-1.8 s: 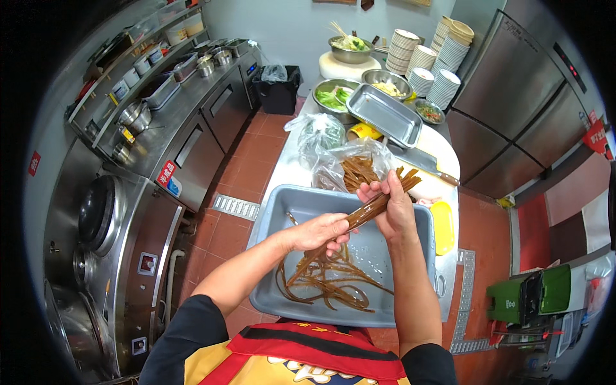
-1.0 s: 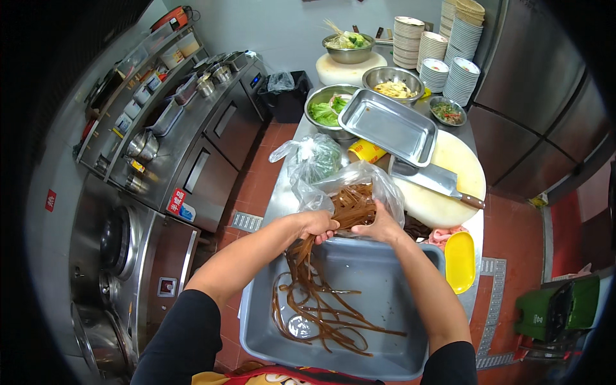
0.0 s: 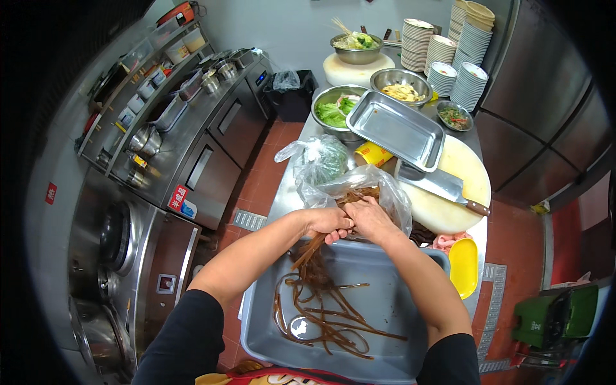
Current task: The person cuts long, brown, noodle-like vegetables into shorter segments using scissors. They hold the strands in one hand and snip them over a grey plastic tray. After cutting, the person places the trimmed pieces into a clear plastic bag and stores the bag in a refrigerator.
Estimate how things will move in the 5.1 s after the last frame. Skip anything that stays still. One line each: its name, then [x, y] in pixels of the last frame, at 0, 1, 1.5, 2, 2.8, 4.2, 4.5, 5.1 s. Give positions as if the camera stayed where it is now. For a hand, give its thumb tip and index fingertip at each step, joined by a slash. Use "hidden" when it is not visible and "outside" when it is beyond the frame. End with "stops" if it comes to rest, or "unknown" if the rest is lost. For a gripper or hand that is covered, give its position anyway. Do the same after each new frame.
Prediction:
bunch of long brown noodle strands: [329, 229] [323, 217] [324, 218] [318, 215] [311, 222] [325, 219] [315, 224] [344, 223]
grey-handled metal scissors: hidden [447, 322] [469, 340] [372, 250] [366, 236] [442, 340] outside outside
left hand: [353, 225]/[348, 233] [349, 220]/[342, 225] [347, 218]/[340, 223] [347, 211]/[341, 218] [349, 216]/[340, 223] [342, 172]/[348, 178] [357, 167]/[360, 174] [348, 193]/[357, 165]
right hand: [351, 225]/[346, 210] [437, 340]/[449, 330] [444, 354]/[458, 335] [363, 243]/[354, 258] [353, 237]/[356, 249] [442, 343]/[450, 338] [456, 331]/[468, 324] [350, 164]/[346, 175]

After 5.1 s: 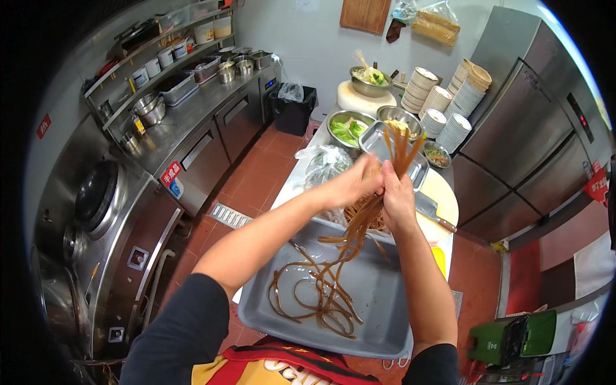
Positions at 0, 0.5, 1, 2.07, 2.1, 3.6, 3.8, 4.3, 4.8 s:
bunch of long brown noodle strands: [371, 204] [334, 218] [337, 214] [316, 215] [315, 216] [320, 221] [319, 221] [319, 208] [340, 195]
grey-handled metal scissors: [397, 360] hidden hidden hidden hidden [369, 214] [366, 217] [378, 225] [403, 288]
left hand: [383, 181]/[384, 168] [343, 222]/[335, 228] [346, 216]/[336, 216] [341, 209]/[335, 214] [341, 210]/[334, 215] [334, 216]/[335, 212] [332, 216]/[333, 212] [338, 198]/[335, 197] [365, 177]/[362, 183]
right hand: [384, 165]/[378, 172] [362, 201]/[357, 204] [361, 203]/[357, 203] [396, 354]/[407, 346] [395, 355]/[406, 347] [358, 216]/[353, 233] [354, 225]/[352, 233] [366, 242]/[369, 245] [395, 303]/[410, 291]

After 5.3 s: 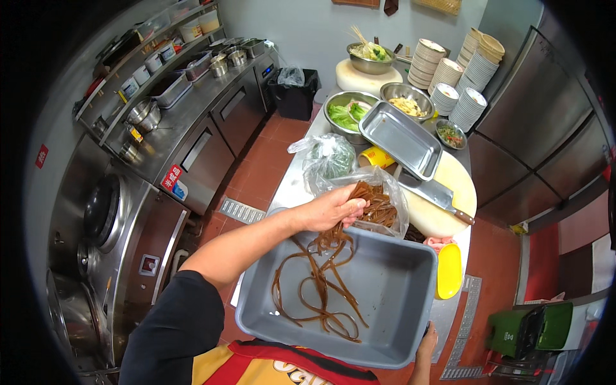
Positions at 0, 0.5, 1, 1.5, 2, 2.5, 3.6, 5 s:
bunch of long brown noodle strands: [342, 217] [362, 231] [363, 201] [348, 201] [334, 208] [332, 210] [328, 204] [344, 200]
grey-handled metal scissors: [427, 329] hidden hidden hidden hidden hidden [394, 248] [434, 309]
left hand: [366, 203]/[370, 206] [379, 219]/[384, 180] [371, 202]/[381, 164] [348, 211]/[352, 218] [344, 205]/[339, 208] [348, 205]/[342, 212] [347, 199]/[342, 207] [359, 197]/[351, 193]
right hand: [423, 332]/[433, 322] [376, 199]/[371, 201] [404, 155]/[389, 168] [407, 163]/[397, 168] [387, 195]/[381, 192] [430, 256]/[430, 249] [396, 248]/[388, 258] [424, 309]/[435, 302]

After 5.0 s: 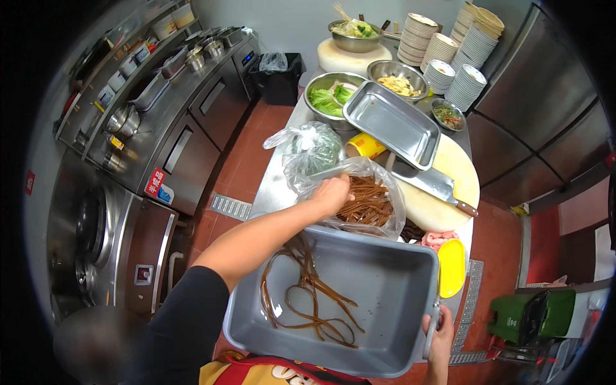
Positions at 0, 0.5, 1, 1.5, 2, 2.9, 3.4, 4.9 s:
bunch of long brown noodle strands: [332, 197] [324, 193] [332, 203] [327, 198] [346, 199] [346, 218] [326, 203] [310, 183]
grey-handled metal scissors: [434, 316] [395, 283] [366, 240] [380, 248] [431, 324] [426, 331] stops
left hand: [349, 194]/[340, 189] [356, 186]/[350, 189] [358, 194]/[357, 194] [352, 194]/[346, 197] [391, 175]/[382, 186] [364, 176]/[365, 184] [338, 180]/[339, 184] [325, 182]/[317, 191]
right hand: [423, 318]/[435, 309] [394, 289]/[380, 287] [374, 230]/[348, 244] [381, 247]/[366, 254] [424, 331]/[436, 325] [342, 236]/[333, 243] [343, 202]/[338, 203] [435, 327]/[443, 318]

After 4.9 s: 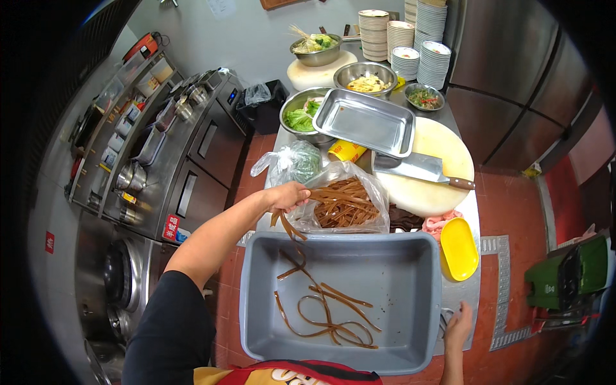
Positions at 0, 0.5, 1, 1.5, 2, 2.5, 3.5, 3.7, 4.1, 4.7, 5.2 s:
bunch of long brown noodle strands: [296, 198] [293, 194] [296, 197] [294, 202] [295, 178] [314, 164] [314, 171] [319, 172] [317, 175] [332, 227] [312, 197]
grey-handled metal scissors: [446, 318] [441, 312] [408, 275] [333, 219] [356, 229] [321, 243] [330, 221] [331, 222] [356, 230] [402, 280] [345, 251]
left hand: [310, 194]/[305, 204] [311, 188]/[305, 198] [316, 191]/[311, 201] [317, 195]/[312, 204] [298, 140]/[302, 149] [293, 126]/[305, 135] [299, 162]/[308, 166] [301, 161]/[311, 166] [305, 154]/[314, 161] [329, 231]/[337, 227] [319, 197]/[322, 206]
right hand: [456, 312]/[462, 301] [443, 324]/[449, 306] [404, 291]/[399, 276] [334, 201]/[327, 225] [358, 219]/[346, 232] [324, 239]/[304, 248] [336, 211]/[316, 221] [333, 213]/[320, 224] [357, 222]/[344, 231] [394, 285]/[388, 284] [341, 250]/[332, 255]

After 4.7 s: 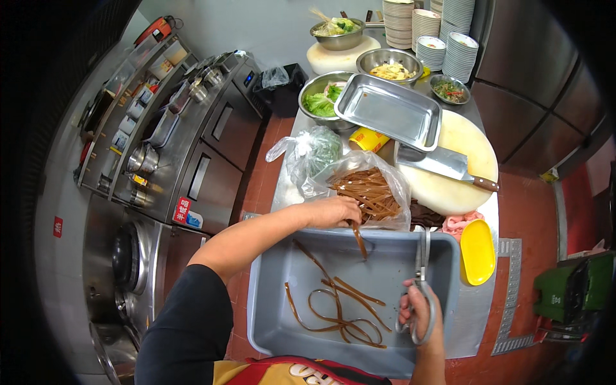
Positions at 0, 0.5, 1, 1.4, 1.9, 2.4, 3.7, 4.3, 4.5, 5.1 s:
bunch of long brown noodle strands: [352, 219] [333, 188] [344, 183] [350, 172] [373, 182] [367, 199] hidden hidden hidden hidden
grey-handled metal scissors: [422, 284] [366, 248] [369, 213] [375, 212] [399, 213] [472, 295] [457, 343] hidden hidden hidden
short brown noodle strand: [359, 292] [359, 292] [359, 292] [359, 292] [359, 292] [359, 292] [355, 306] [357, 302] [369, 300] hidden
left hand: [349, 224]/[358, 220] [342, 189]/[344, 198] [345, 186]/[350, 194] [355, 193]/[371, 155] [375, 185]/[381, 190] [369, 219]/[375, 208] [370, 201]/[375, 185] [338, 329]/[334, 322] [313, 310]/[306, 303] [298, 278]/[300, 279]
right hand: [413, 288]/[406, 286] [362, 248]/[351, 250] [363, 208]/[356, 219] [366, 211]/[361, 220] [392, 213]/[388, 224] [458, 294]/[463, 287] [398, 311]/[398, 308] [415, 303]/[418, 295] [398, 285]/[398, 283] [310, 250]/[314, 250]

